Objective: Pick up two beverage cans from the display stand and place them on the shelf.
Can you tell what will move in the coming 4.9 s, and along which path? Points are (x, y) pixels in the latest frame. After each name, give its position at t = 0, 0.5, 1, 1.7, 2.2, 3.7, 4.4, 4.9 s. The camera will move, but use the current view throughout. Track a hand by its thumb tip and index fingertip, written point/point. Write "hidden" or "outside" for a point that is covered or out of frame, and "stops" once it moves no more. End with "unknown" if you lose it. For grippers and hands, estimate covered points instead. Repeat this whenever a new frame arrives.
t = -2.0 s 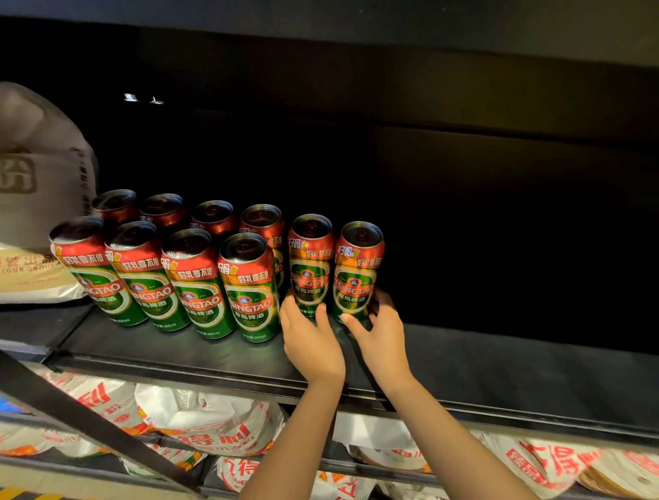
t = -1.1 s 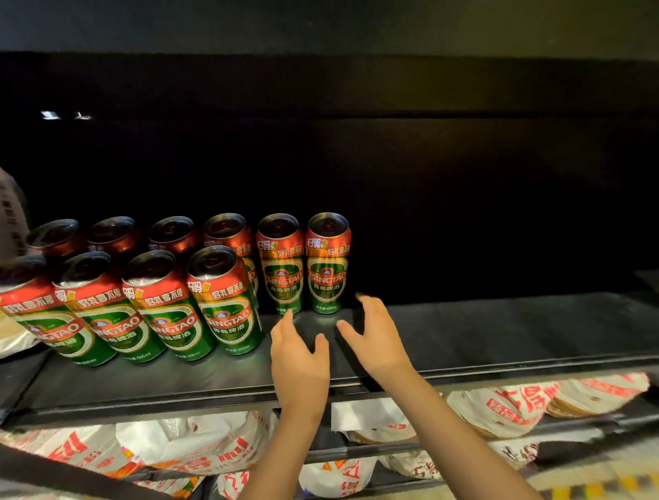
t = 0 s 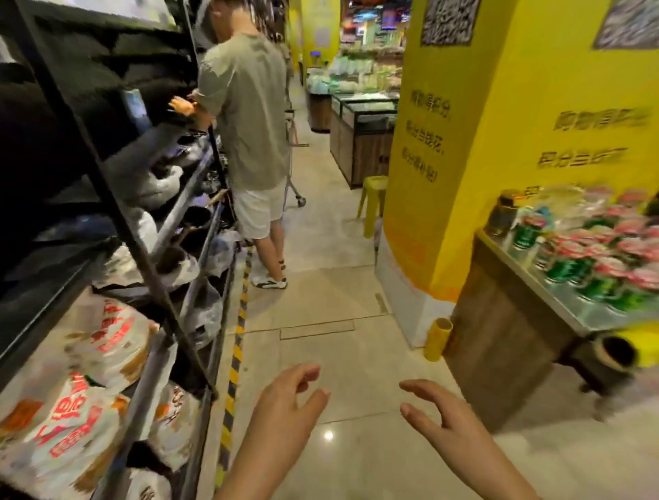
tall green and red Tsingtao can: hidden (602, 196) (602, 196) (602, 196) (602, 196) (628, 177) outside outside
tall green and red Tsingtao can: hidden (633, 203) (633, 203) (633, 203) (633, 203) outside outside outside
left hand: (328, 381)/(325, 360) (617, 383)/(618, 370) outside outside outside (643, 179)/(622, 168) outside outside
right hand: (396, 402)/(393, 381) outside outside outside outside (655, 196)/(658, 188) outside outside

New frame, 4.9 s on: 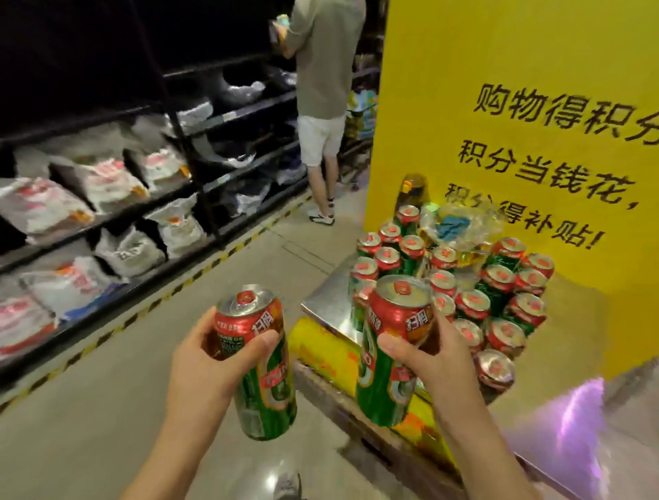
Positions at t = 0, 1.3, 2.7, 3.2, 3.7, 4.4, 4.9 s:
tall green and red Tsingtao can: (257, 363) outside outside outside outside outside outside
tall green and red Tsingtao can: (393, 350) outside outside outside outside outside outside
left hand: (287, 336)/(257, 309) outside outside outside outside outside outside
right hand: (379, 347)/(387, 300) outside outside outside outside outside outside

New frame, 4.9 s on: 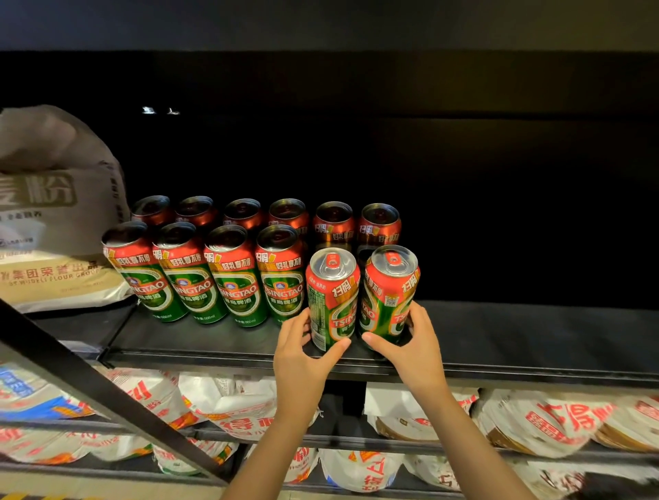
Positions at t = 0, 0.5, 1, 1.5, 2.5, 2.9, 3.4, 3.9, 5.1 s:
tall green and red Tsingtao can: (333, 299) (332, 295) (332, 293) (332, 292) (328, 277) stops
tall green and red Tsingtao can: (387, 296) (384, 296) (382, 295) (381, 293) (375, 280) stops
left hand: (349, 340)/(314, 307) (345, 337)/(314, 304) (338, 337)/(311, 308) (343, 334)/(311, 304) (338, 319)/(310, 304) (331, 322)/(308, 304) (384, 447)/(387, 412) unknown
right hand: (363, 336)/(389, 298) (360, 339)/(386, 299) (360, 341)/(387, 302) (366, 336)/(383, 303) (360, 324)/(389, 290) (360, 324)/(390, 287) outside unknown

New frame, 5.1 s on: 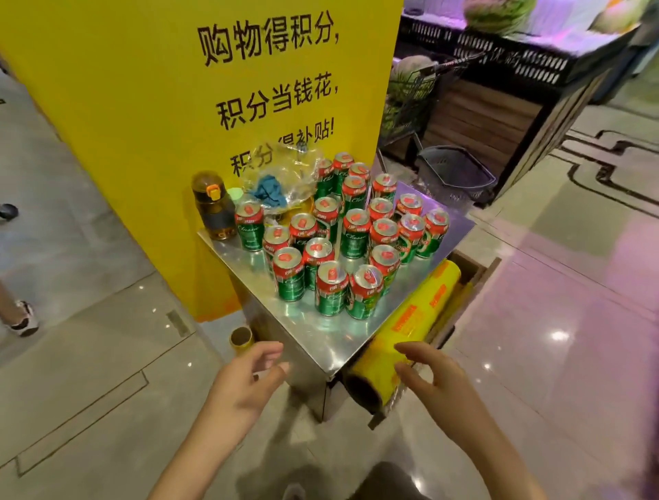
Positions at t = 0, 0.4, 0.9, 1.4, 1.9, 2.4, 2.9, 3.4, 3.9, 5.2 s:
short green and red beer can: (364, 292) (364, 292) (364, 288) (368, 291) (373, 293) (287, 465) hidden hidden hidden hidden
short green and red beer can: (383, 269) (383, 269) (385, 265) (390, 271) (396, 270) (337, 353) outside hidden hidden hidden
left hand: (293, 365)/(289, 349) (364, 316)/(355, 301) (386, 291)/(352, 284) (391, 283)/(349, 285) (396, 281)/(360, 279) (298, 442)/(257, 460) unknown
right hand: (395, 362)/(390, 344) (413, 291)/(413, 268) (386, 283)/(379, 246) (392, 287)/(384, 260) (396, 283)/(390, 260) (337, 378)/(315, 337) unknown

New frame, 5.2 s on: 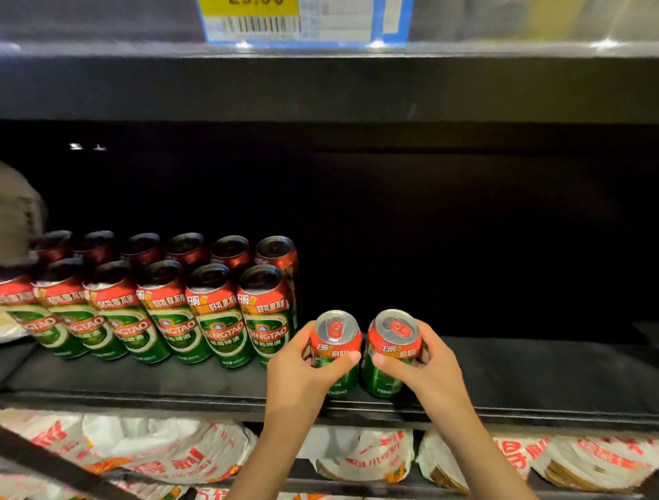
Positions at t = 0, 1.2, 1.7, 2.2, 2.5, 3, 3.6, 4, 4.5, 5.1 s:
short green and red beer can: (336, 353) (343, 315) stops
short green and red beer can: (389, 353) (387, 313) (387, 314) (386, 315) (387, 316) (386, 317) (387, 319) stops
left hand: (358, 358)/(343, 326) (360, 337)/(345, 315) (360, 339)/(340, 320) (358, 338)/(339, 317) (358, 337)/(342, 320) (359, 336)/(338, 325) (362, 336)/(332, 321) (356, 342)/(331, 316) stops
right hand: (371, 364)/(389, 323) (371, 338)/(386, 311) (374, 339)/(386, 312) (369, 335)/(388, 309) (376, 336)/(386, 314) (372, 336)/(384, 316) (365, 339)/(387, 309) (366, 343)/(380, 315) (368, 345)/(381, 323) (371, 346)/(386, 319)

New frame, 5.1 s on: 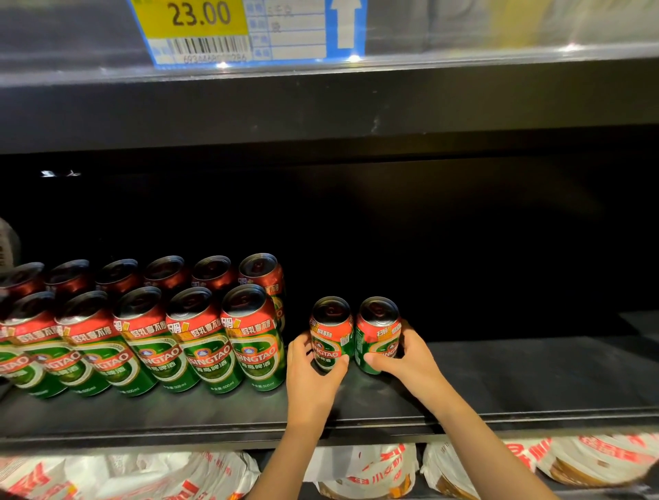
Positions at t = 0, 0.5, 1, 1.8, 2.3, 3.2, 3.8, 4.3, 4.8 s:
short green and red beer can: (332, 333) (332, 332) (327, 331) (314, 321) (312, 317) (313, 318) (313, 318) hidden hidden
short green and red beer can: (378, 334) (378, 332) (372, 329) (359, 321) (356, 315) (353, 317) (353, 317) hidden hidden
left hand: (346, 357)/(318, 331) (347, 354)/(322, 331) (341, 359)/(309, 337) (327, 343)/(293, 335) (324, 339)/(296, 336) (322, 371)/(304, 350) outside unknown
right hand: (364, 360)/(377, 330) (359, 357)/(381, 322) (360, 359)/(375, 336) (346, 345)/(361, 318) (341, 338)/(356, 319) (359, 357)/(377, 319) outside unknown

